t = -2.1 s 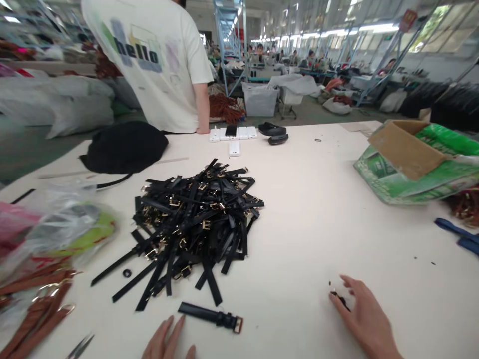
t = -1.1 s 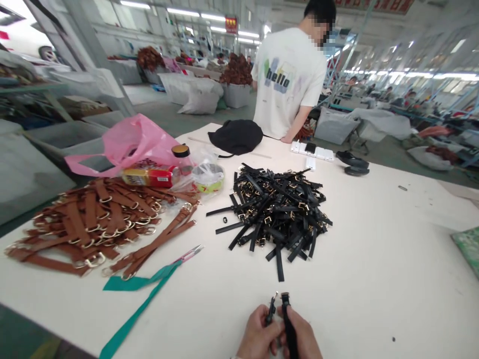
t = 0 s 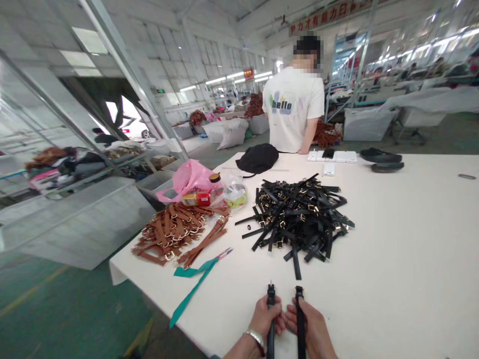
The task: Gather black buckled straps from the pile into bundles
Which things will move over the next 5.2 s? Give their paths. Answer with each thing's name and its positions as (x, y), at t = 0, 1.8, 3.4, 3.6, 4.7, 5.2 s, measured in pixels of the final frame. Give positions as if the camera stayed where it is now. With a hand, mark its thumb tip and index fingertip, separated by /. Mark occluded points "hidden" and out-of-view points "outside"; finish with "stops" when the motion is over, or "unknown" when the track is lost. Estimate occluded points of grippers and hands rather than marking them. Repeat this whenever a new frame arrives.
bundle of black buckled straps: (271, 319) (244, 308) (244, 315) (245, 316) (255, 323) (257, 323)
black buckled strap: hidden (295, 278) (259, 312) (258, 313) (267, 308) (270, 306)
left hand: (284, 303)/(279, 303) (245, 304)/(244, 304) (245, 305)/(250, 304) (246, 307)/(251, 304) (255, 321)/(255, 315) (254, 328)/(258, 316)
right hand: (299, 297)/(294, 302) (287, 275)/(286, 272) (258, 300)/(257, 309) (257, 299)/(256, 308) (260, 301)/(262, 303) (266, 294)/(262, 299)

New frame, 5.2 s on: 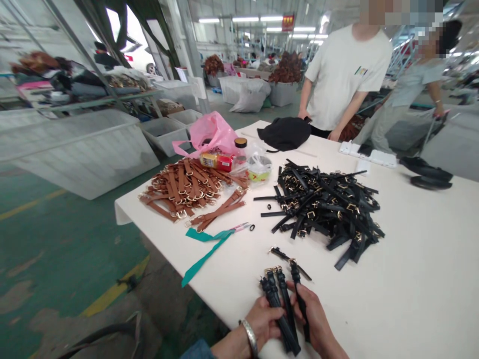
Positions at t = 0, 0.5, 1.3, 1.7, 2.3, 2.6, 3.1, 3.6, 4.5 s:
black buckled strap: (300, 297) (293, 286) (285, 281) (294, 249) (292, 267) (296, 275) (296, 276) (296, 279) (307, 277)
black buckled strap: (291, 262) (291, 262) (291, 262) (284, 258) (285, 272) (288, 278) (288, 278) (287, 279) (294, 288)
left hand: (287, 318)/(288, 305) (287, 318)/(287, 296) (282, 309)/(279, 297) (281, 309)/(274, 300) (281, 306)/(272, 300) (282, 307)/(273, 299) (282, 306)/(274, 301) (283, 305)/(276, 301) (285, 305)/(280, 301)
right hand: (298, 284)/(288, 286) (282, 299)/(284, 297) (283, 287)/(283, 297) (291, 257)/(291, 257) (291, 276)/(292, 278) (294, 286)/(295, 289) (294, 287)/(294, 289) (296, 290)/(298, 292) (301, 288)/(302, 287)

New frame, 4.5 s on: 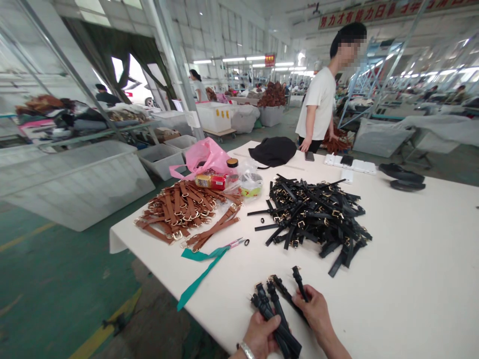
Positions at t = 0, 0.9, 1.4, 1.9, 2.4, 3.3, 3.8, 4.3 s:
black buckled strap: (301, 285) (297, 286) (296, 285) (292, 291) (292, 291) (288, 292) hidden hidden
left hand: (279, 315)/(276, 313) (285, 323)/(281, 316) unknown
right hand: (295, 297)/(297, 296) (295, 300)/(297, 300) (294, 299)/(296, 299) (295, 304)/(294, 300) (294, 303)/(293, 301) (284, 307)/(287, 295) (275, 316)/(274, 312) (289, 293)/(284, 292)

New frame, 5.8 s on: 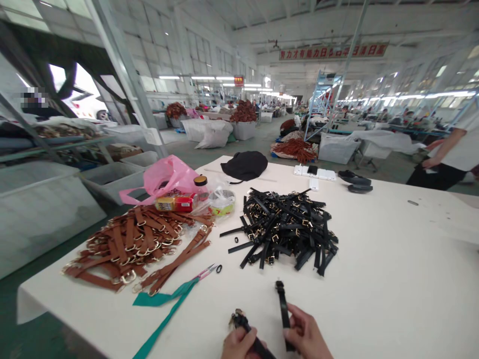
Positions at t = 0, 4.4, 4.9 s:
bundle of black buckled straps: (251, 336) (362, 334) (362, 334)
small bundle of black buckled straps: hidden (312, 296) (248, 332)
right hand: (289, 330)/(282, 305) (309, 291)/(302, 293) (259, 346)/(252, 335)

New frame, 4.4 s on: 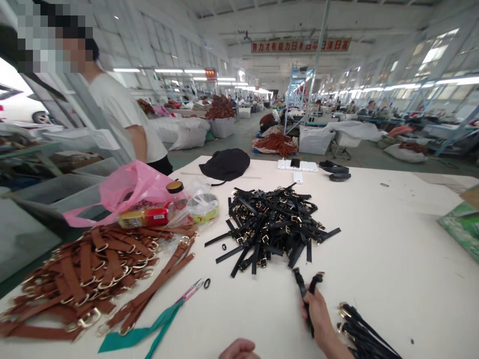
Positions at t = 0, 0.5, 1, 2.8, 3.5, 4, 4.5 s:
small bundle of black buckled straps: (308, 297) (245, 356) outside hidden (229, 321) (235, 327) (240, 333)
black buckled strap: hidden hidden hidden (254, 267) (269, 267) (252, 296) hidden
right hand: (305, 293)/(299, 296) outside outside/(262, 354) (252, 262)/(255, 266) (270, 278)/(265, 276) (265, 309)/(252, 296) (263, 293)/(258, 285)

